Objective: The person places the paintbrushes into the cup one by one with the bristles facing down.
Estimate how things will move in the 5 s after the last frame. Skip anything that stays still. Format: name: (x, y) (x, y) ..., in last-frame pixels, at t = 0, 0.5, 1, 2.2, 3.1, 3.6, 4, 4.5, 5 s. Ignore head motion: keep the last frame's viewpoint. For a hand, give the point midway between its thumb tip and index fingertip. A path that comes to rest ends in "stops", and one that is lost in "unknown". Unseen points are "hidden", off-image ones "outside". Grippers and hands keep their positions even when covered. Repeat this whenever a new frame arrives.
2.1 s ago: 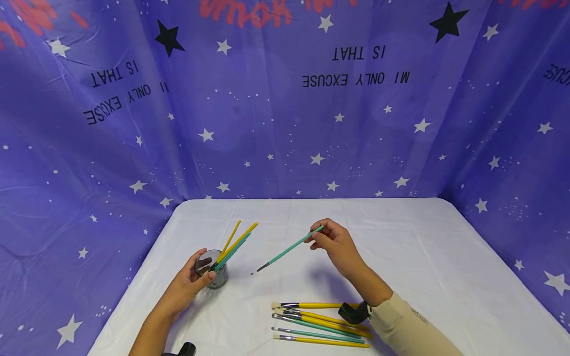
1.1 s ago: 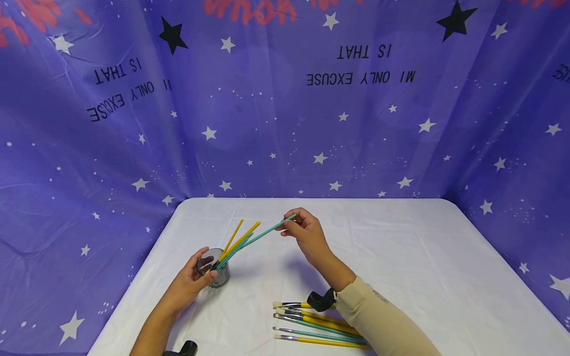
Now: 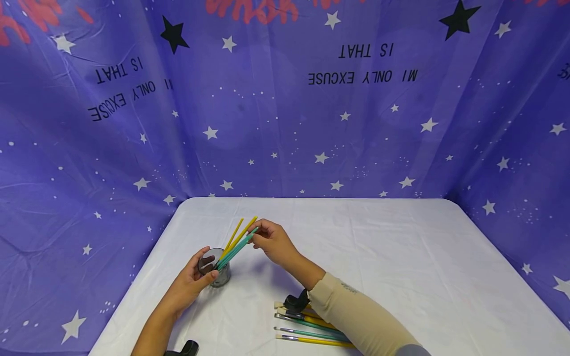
yellow paintbrush with dark ferrule: (317, 307) (317, 307) (317, 307) (317, 307) (321, 305) (318, 295) (313, 286) (308, 264) (289, 240)
right hand: (249, 236) (251, 240) (290, 245) (353, 292) (352, 310) (348, 291) (337, 276) (325, 250) (308, 228)

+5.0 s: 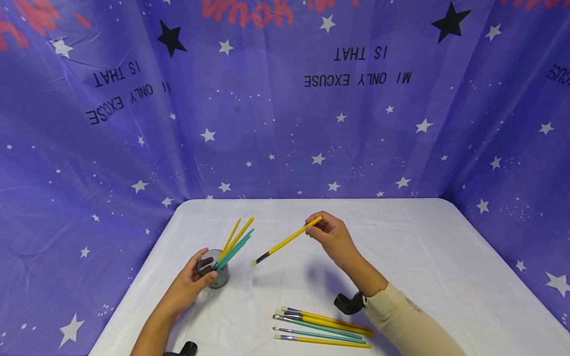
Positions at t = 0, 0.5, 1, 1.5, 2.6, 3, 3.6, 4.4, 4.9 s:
yellow paintbrush with dark ferrule: (287, 240) (267, 233) (258, 233) (247, 238) (239, 248) stops
right hand: (306, 228) (286, 221) (275, 218) (261, 224) (275, 249) (312, 264) (333, 297) (344, 326) (345, 329)

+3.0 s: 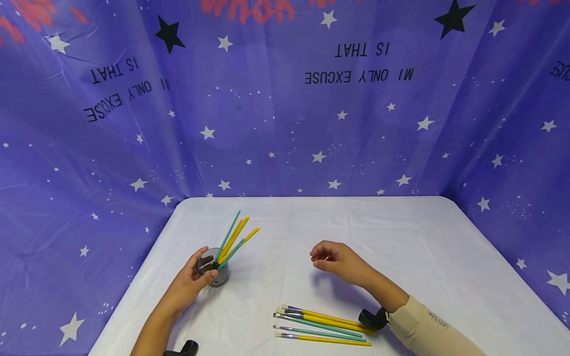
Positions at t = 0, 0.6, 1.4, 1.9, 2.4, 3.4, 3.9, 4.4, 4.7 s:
slim yellow paintbrush: (326, 316) (326, 316) (326, 316) (326, 316) (326, 317) (320, 306) (313, 291) (302, 273) (295, 262)
right hand: (312, 263) (334, 296) (345, 324) (346, 328) (344, 324) (338, 308) (331, 285) (321, 268) (312, 257)

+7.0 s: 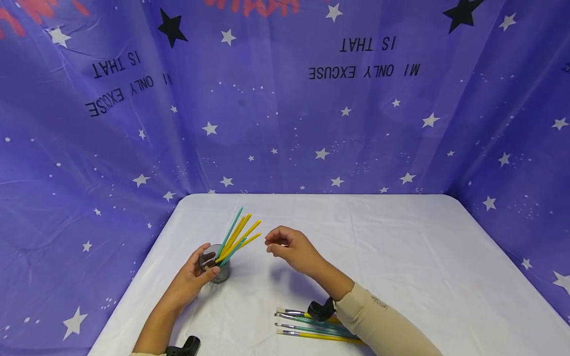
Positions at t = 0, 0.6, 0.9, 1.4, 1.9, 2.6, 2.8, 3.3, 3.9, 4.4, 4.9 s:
wide yellow paintbrush: (324, 318) (324, 318) (324, 318) (324, 318) (324, 318) (325, 318) (325, 317) (321, 305) (316, 288) (307, 269) (284, 242)
right hand: (267, 246) (322, 269) (338, 285) (354, 304) (357, 320) (360, 326) (360, 324) (355, 304) (341, 273) (329, 250) (304, 227)

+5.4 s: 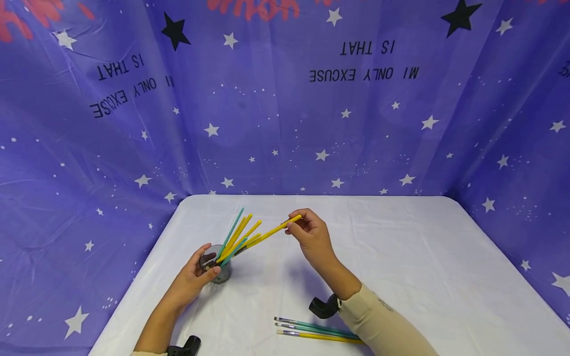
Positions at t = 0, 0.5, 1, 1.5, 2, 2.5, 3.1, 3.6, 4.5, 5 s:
wide yellow paintbrush: (265, 236) (246, 240) (237, 246) (232, 245) stops
right hand: (287, 222) (263, 226) (246, 235) (240, 240) (277, 248) (316, 265) (344, 308) (347, 330) stops

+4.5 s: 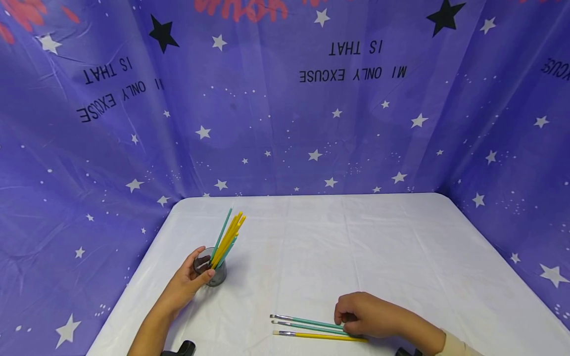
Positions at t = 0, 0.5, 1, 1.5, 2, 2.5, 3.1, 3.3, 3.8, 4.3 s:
teal paintbrush with dark bristles: (314, 322) (313, 325) (310, 319) (309, 302) (302, 292) (289, 267) (276, 241) (268, 238) (250, 243) (236, 249)
right hand: (343, 332) (343, 328) (338, 313) (331, 288) (321, 272) (309, 251) (298, 229) (290, 227) (270, 230) (248, 238)

